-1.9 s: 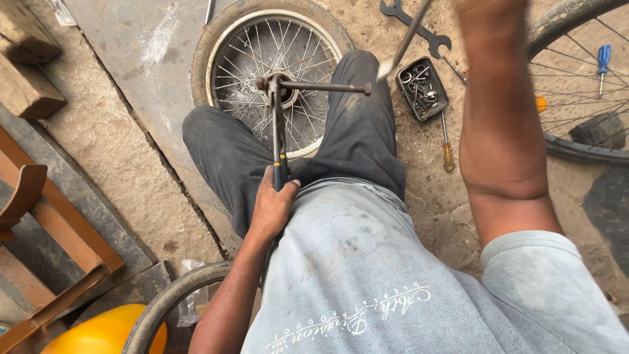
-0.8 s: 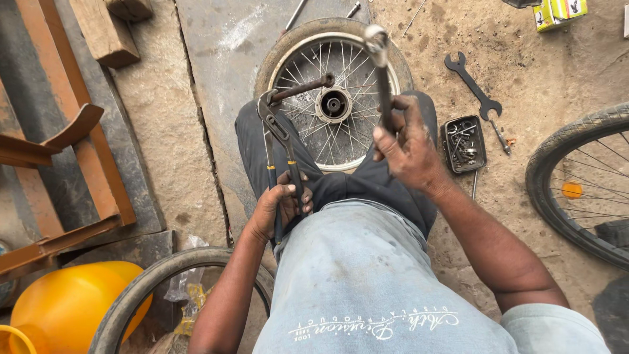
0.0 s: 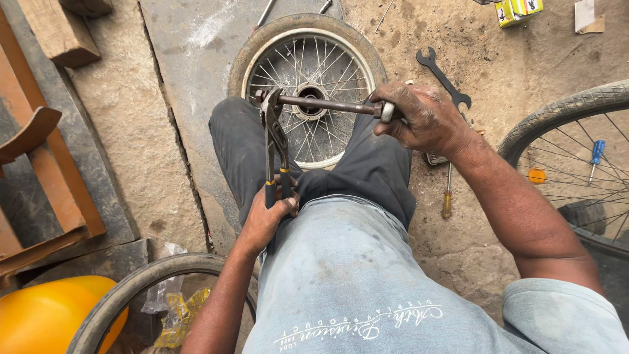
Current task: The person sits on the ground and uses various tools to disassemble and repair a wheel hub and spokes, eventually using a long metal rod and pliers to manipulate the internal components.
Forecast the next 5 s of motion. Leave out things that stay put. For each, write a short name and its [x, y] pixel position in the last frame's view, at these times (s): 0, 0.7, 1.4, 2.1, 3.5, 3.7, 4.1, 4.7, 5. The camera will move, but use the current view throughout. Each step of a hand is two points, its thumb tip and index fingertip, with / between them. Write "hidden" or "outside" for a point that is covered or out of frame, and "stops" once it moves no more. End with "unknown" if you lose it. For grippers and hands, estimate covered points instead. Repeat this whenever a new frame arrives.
slip-joint pliers with dark and yellow handles: [274, 157] [287, 158] [290, 167] [271, 171] [270, 168] [271, 163] [266, 160] [251, 173] [261, 172]
long rusty axle bolt: [320, 103] [344, 104] [343, 126] [330, 115] [319, 128] [324, 127] [319, 124] [306, 133] [323, 123]
silver ring spanner: [388, 113] [417, 120] [383, 152] [355, 159] [349, 164] [353, 162] [373, 142] [365, 145] [382, 150]
left hand: [292, 202]/[294, 187] [296, 200]/[289, 178] [304, 209]/[288, 169] [289, 208]/[270, 173] [284, 192]/[281, 178] [287, 184]/[283, 166] [281, 191]/[279, 160] [273, 203]/[273, 191] [282, 207]/[286, 189]
right hand: [373, 135]/[375, 96] [405, 131]/[402, 102] [395, 136]/[397, 130] [390, 113]/[380, 114] [365, 146]/[366, 140] [367, 142]/[365, 138] [362, 142]/[365, 126] [347, 150]/[355, 133] [370, 135]/[373, 136]

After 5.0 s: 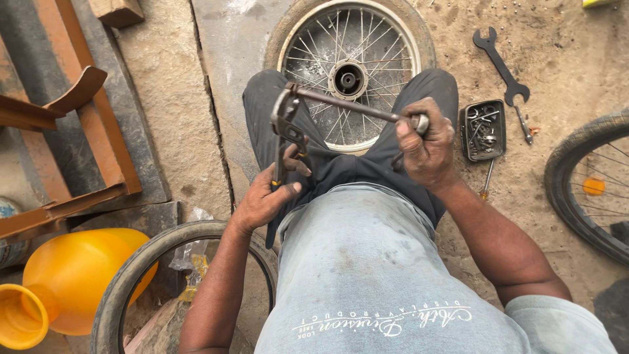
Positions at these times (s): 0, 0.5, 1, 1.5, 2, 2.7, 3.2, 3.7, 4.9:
slip-joint pliers with dark and yellow handles: [282, 152] [308, 155] [326, 129] [332, 128] [341, 132] [272, 137] [286, 142] [449, 158] hidden
long rusty axle bolt: [352, 106] [341, 110] [354, 157] [351, 151] [356, 158] [523, 167] [483, 188] [538, 209] hidden
silver ring spanner: [411, 140] [390, 133] [361, 161] [370, 156] [379, 169] [545, 172] [462, 260] [449, 255] [449, 255]
left hand: [300, 190]/[305, 172] [312, 183]/[317, 175] [348, 165]/[342, 142] [350, 167]/[345, 148] [353, 171]/[351, 149] [291, 144]/[289, 139] [303, 145]/[301, 143] [454, 175]/[452, 152] [289, 45]/[279, 49]
right hand: [400, 123]/[402, 124] [369, 129]/[373, 126] [342, 165]/[355, 153] [348, 174]/[362, 154] [348, 174]/[360, 147] [528, 168]/[537, 171] [477, 219]/[487, 223] [497, 185]/[472, 164] [436, 65]/[440, 72]

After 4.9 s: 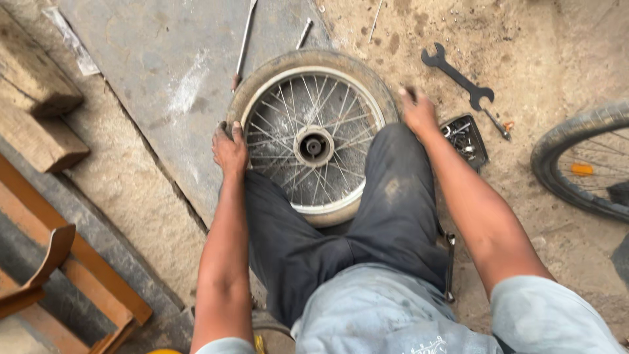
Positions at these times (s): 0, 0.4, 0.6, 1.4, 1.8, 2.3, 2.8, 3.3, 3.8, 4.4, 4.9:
long steel tire lever: [246, 37] [246, 37] [246, 37] [246, 37] [246, 37] [246, 37] [246, 37] [246, 37] [244, 26] outside outside
left hand: [234, 123]/[224, 124] [230, 104]/[226, 120] [229, 100]/[225, 116] [234, 103]/[226, 113] [237, 105]/[230, 106] [256, 91]/[240, 88] [264, 70]/[247, 65] [263, 69]/[246, 65] [260, 74]/[248, 72] stops
right hand: [402, 91]/[407, 90] [379, 58]/[393, 69] [376, 60]/[390, 71] [375, 63]/[384, 79] [363, 58]/[375, 83] [361, 61]/[370, 71] [335, 42]/[350, 46] [333, 43]/[344, 49] [267, 51]/[260, 52] outside outside

